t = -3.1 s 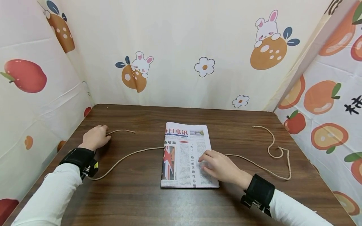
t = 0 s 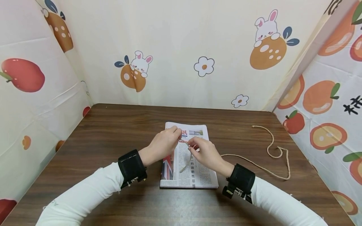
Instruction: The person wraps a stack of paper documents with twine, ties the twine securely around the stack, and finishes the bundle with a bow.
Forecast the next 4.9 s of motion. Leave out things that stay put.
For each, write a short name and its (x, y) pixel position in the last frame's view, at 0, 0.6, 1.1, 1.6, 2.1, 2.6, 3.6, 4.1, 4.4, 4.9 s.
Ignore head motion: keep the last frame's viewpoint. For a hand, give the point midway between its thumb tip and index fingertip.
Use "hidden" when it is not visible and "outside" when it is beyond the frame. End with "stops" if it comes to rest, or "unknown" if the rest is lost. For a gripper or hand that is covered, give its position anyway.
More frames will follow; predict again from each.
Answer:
tan twine: (185, 142) (190, 143) (192, 145) (195, 146) (198, 148) (205, 149) stops
left hand: (179, 139) (179, 144) (173, 143) (167, 146) (166, 149) (166, 153) stops
right hand: (189, 148) (199, 144) (217, 135) (233, 130) (242, 130) (248, 134) (246, 141) (263, 136) (271, 139) (272, 146)

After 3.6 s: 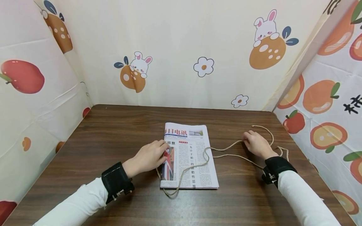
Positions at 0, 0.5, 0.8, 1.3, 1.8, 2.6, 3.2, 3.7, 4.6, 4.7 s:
left hand: (168, 154) (167, 154) (167, 154) (167, 155) (167, 156) (168, 153) (171, 145) (177, 135) (192, 124) (192, 124)
right hand: (247, 141) (264, 136) (271, 139) (272, 146) (274, 151) (271, 129) (252, 114) (234, 110) (207, 121) (206, 122)

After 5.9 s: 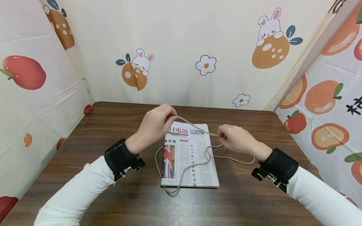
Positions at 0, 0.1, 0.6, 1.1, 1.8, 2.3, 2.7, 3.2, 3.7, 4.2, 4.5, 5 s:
tan twine: (206, 149) (207, 149) (207, 149) (207, 149) (206, 149) (206, 149) (207, 149) (192, 148) (191, 163) (188, 165) stops
left hand: (175, 117) (171, 115) (161, 113) (159, 116) (160, 125) (159, 136) (160, 141) (157, 145) (154, 151) (157, 157) (159, 161) (165, 166)
right hand: (221, 139) (225, 139) (233, 140) (232, 133) (216, 111) (200, 124) (199, 132) (201, 132) (198, 153) (194, 175) (191, 180) (187, 178)

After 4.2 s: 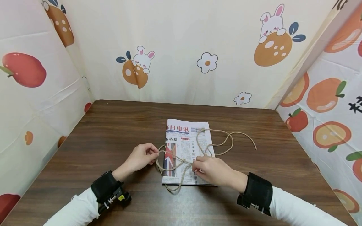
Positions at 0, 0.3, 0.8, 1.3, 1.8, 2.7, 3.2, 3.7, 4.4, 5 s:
tan twine: (189, 163) (189, 164) (187, 163) (186, 161) (186, 161) (185, 162) (186, 162) (186, 155) stops
left hand: (158, 156) (160, 160) (166, 164) (170, 168) (167, 168) (173, 188) (167, 180) (157, 156) (163, 151) (177, 163)
right hand: (195, 174) (192, 178) (189, 176) (188, 178) (189, 177) (190, 166) (190, 168) (191, 166) (192, 164) (191, 156)

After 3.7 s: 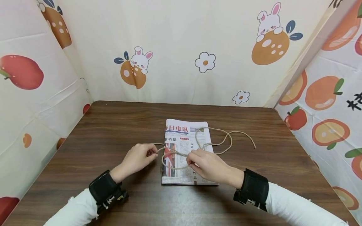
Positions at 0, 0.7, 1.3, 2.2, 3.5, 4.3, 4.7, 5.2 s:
tan twine: (185, 155) (186, 154) (185, 155) (195, 155) (194, 150) (192, 145) (189, 145) (190, 148)
left hand: (156, 156) (162, 151) (176, 163) (168, 157) (156, 157) (132, 151) (122, 148) (120, 148)
right hand: (190, 166) (191, 164) (190, 155) (218, 138) (240, 140) (250, 141) (255, 142) (254, 141)

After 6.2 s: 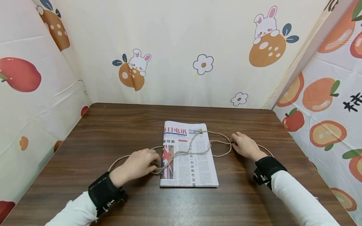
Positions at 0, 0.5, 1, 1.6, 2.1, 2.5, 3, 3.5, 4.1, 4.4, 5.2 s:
tan twine: (189, 153) (188, 152) (189, 150) (190, 146) (198, 152) (198, 152) (201, 154) (191, 157) (191, 153) stops
left hand: (156, 167) (150, 164) (137, 158) (123, 155) (131, 155) (150, 155) (153, 153) (137, 153) (130, 152) (138, 152) (154, 156)
right hand: (234, 144) (237, 145) (245, 144) (255, 144) (247, 143) (231, 142) (230, 144) (246, 143) (252, 143) (245, 139) (225, 137)

